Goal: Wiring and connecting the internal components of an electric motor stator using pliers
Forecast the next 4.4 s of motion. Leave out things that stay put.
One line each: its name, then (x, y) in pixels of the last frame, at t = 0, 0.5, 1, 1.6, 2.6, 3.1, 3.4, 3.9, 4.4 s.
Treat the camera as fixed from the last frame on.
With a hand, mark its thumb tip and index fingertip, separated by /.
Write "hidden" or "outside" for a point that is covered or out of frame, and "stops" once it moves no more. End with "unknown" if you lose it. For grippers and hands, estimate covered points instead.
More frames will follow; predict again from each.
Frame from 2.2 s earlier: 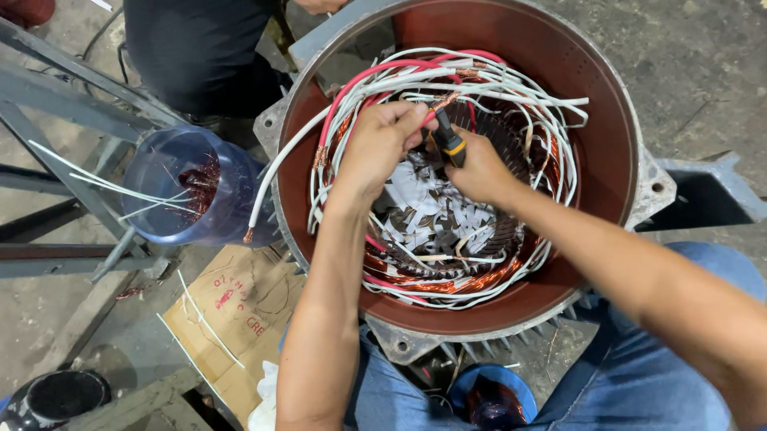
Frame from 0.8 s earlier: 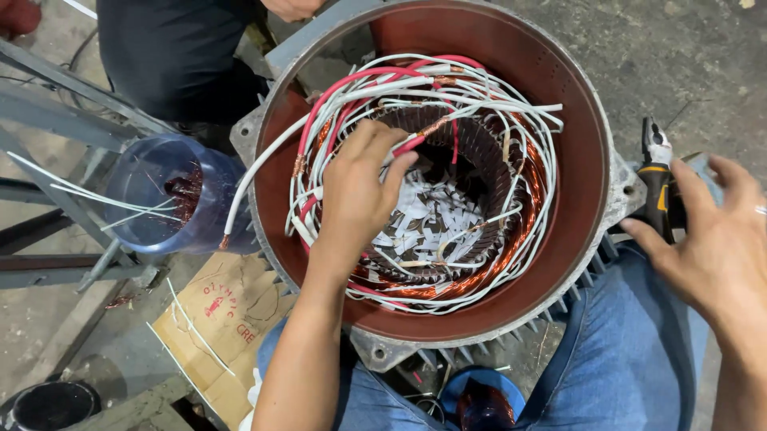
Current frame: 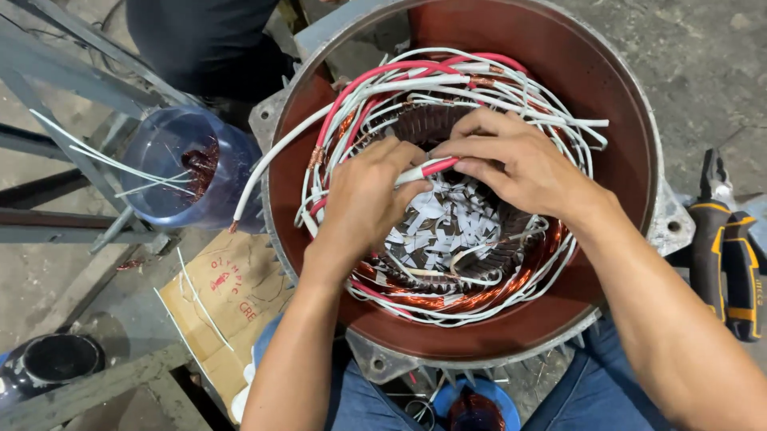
red lead wire with white sleeve: (424, 170) (423, 160) (430, 170) (447, 181) (438, 189) stops
thin copper binding wire: hidden hidden hidden (409, 133) (452, 161) (431, 133) (432, 125) (438, 124) (430, 113)
left hand: (428, 184)/(428, 163) (422, 175)/(424, 155) (423, 180)/(429, 167) (456, 179)/(451, 167) (450, 156)/(436, 138) (456, 178)/(476, 180) (461, 176)/(465, 176) (451, 163)/(444, 148) (451, 136)/(459, 135)
right hand: (452, 167)/(434, 155) (462, 166)/(459, 120) (455, 179)/(467, 179) (475, 187)/(476, 174) (474, 193)/(470, 177) (482, 195)/(474, 176) (487, 192)/(478, 173) (481, 188)/(475, 168) (480, 190)/(471, 178)

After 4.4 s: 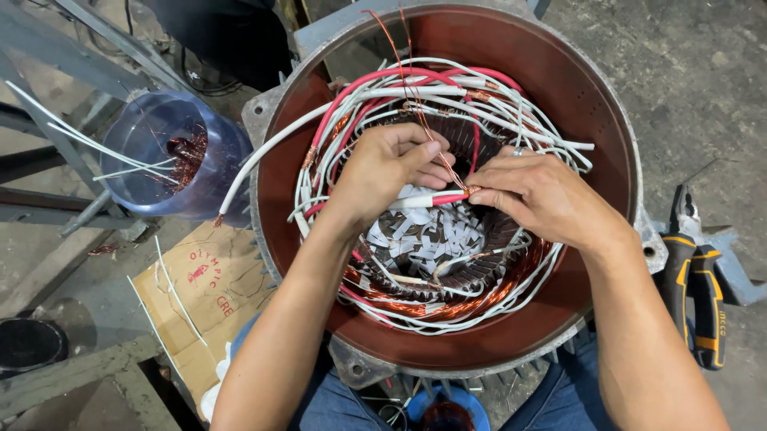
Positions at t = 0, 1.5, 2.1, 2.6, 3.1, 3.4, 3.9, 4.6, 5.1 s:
red lead wire with white sleeve: (433, 200) (439, 184) (452, 181) (449, 187) (444, 182) (453, 179) (451, 177) (435, 211) (437, 208)
thin copper binding wire: (425, 126) (482, 86) (506, 91) (475, 76) (497, 90) (507, 116) (585, 122) (553, 160) (592, 147)
left hand: (444, 150)/(452, 149) (421, 169)/(436, 149) (459, 187)/(446, 180) (456, 194)/(444, 192) (453, 187)/(455, 185) (455, 183)/(463, 176) (457, 181)/(455, 183) (452, 202)/(453, 213) (449, 202)/(455, 206)
right hand: (469, 205)/(461, 193) (464, 152)/(466, 151) (466, 152)/(470, 149) (461, 157)/(463, 153) (463, 151)/(463, 142) (505, 121)/(506, 118) (511, 155)/(514, 150) (468, 219)/(458, 195) (471, 217)/(467, 208)

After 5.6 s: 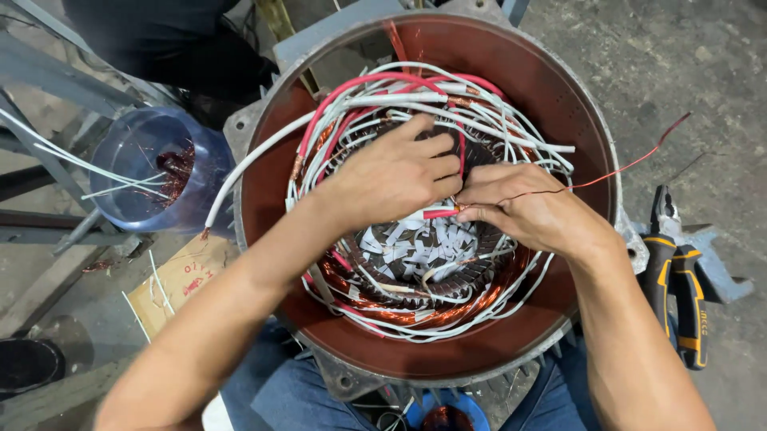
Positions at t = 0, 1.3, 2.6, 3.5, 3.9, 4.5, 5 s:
black and yellow pliers: (672, 272) (672, 272) (643, 76) (534, 108) (471, 130) (569, 126) (506, 148)
red lead wire with white sleeve: (431, 214) (392, 175) (431, 200) (428, 200) (431, 190) (439, 195) (432, 193)
thin copper binding wire: (569, 188) (413, 147) stops
left hand: (448, 182)/(445, 181) (436, 209)/(443, 199) (443, 200)/(418, 227) (422, 201)/(406, 208) (425, 190)/(408, 194) (418, 191)/(418, 201) (412, 189)/(410, 198)
right hand: (454, 215)/(452, 216) (514, 230)/(511, 168) (578, 161)/(583, 155) (547, 148)/(569, 136) (472, 172)/(489, 172) (608, 157)/(568, 139) (545, 167)/(536, 160)

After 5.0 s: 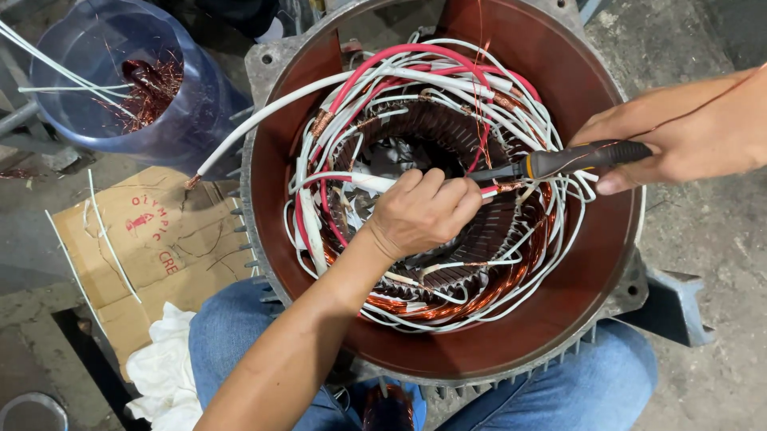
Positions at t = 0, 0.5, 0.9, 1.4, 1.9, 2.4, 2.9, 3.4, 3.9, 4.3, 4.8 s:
black and yellow pliers: (557, 162) (546, 184) (540, 188) (534, 195) (585, 213) (612, 246) (560, 293) (563, 275) (557, 275) (555, 278) (560, 281)
red lead wire with white sleeve: (483, 190) (381, 183) (373, 177) (375, 175) (381, 208) (392, 227) (392, 228) (405, 236) (404, 235) stops
thin copper binding wire: (483, 132) (483, 132) (483, 132) (483, 132) (694, 252) (671, 232) (650, 213) (629, 196) (627, 197) (636, 206) hidden
left hand: (475, 184)/(463, 191) (483, 187)/(460, 195) (473, 184)/(455, 195) (472, 184)/(452, 199) (470, 231)/(458, 226) (450, 253)/(454, 244) (451, 248)/(452, 248) (456, 259)/(454, 264) stops
right hand: (597, 191)/(584, 181) (620, 207)/(596, 202) (601, 211)/(588, 209) (562, 227)/(564, 210) (592, 242)/(585, 254) (658, 266)/(631, 274) (572, 304)/(565, 320) (569, 280)/(574, 292) (560, 275)/(564, 295) (561, 274)/(547, 295) (563, 298)/(532, 287)

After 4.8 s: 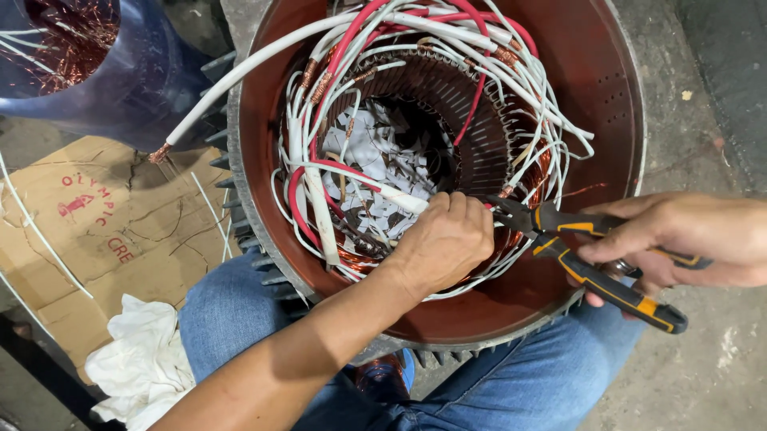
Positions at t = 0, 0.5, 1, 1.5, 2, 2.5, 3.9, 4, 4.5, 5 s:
black and yellow pliers: (578, 243) (574, 239) (577, 238) (608, 299) (634, 255) (668, 249) (512, 168) (513, 169) (504, 171) (496, 172)
red lead wire with white sleeve: (405, 199) (405, 198) (407, 195) (397, 184) (396, 153) (387, 137) (485, 89) stops
left hand: (469, 222)/(464, 233) (468, 221)/(467, 229) (468, 220)/(468, 227) (467, 204)/(471, 200) (513, 157)/(493, 172) (504, 141)/(488, 155) (493, 88)/(500, 84) stops
right hand: (582, 259)/(544, 251) (576, 251)/(554, 255) (585, 265)/(562, 253) (621, 337)/(614, 321) (607, 278)/(632, 268) (623, 267)/(646, 264) (468, 216)/(472, 184) (467, 214)/(472, 183) (460, 219)/(469, 192) (460, 218)/(467, 193)

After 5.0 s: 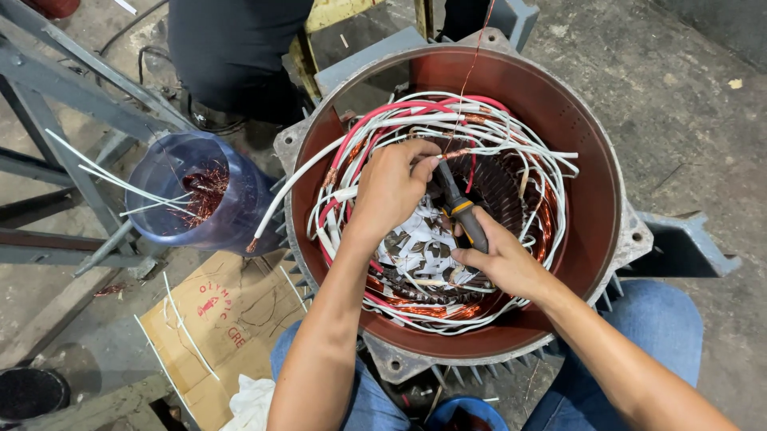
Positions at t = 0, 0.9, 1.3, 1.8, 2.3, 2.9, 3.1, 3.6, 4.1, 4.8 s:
black and yellow pliers: (461, 211) (466, 212) (512, 250) (687, 281) (699, 274) stops
red lead wire with white sleeve: (431, 159) (434, 163) (437, 172) (448, 180) (448, 177) (449, 173) (450, 171) (438, 169) (368, 191) (363, 201)
thin copper binding wire: (465, 86) (466, 92) (478, 98) (494, 100) (487, 101) (462, 191) (456, 183) hidden hidden hidden
left hand: (433, 157)/(442, 151) (437, 163)/(446, 153) (450, 172)/(452, 161) (455, 178)/(452, 177) (450, 177)/(452, 176) (454, 174)/(456, 173) (453, 172)/(457, 170) (450, 173)/(451, 165) (461, 171)/(450, 178) (448, 181)/(444, 187)
right hand: (453, 253)/(455, 233) (453, 251)/(461, 240) (508, 286)/(498, 260) (657, 297)/(685, 293) (580, 234)/(560, 217) (475, 216)/(460, 209) (474, 214)/(458, 197) (441, 188)/(440, 185) (435, 149)/(432, 167) (418, 137)/(431, 141)

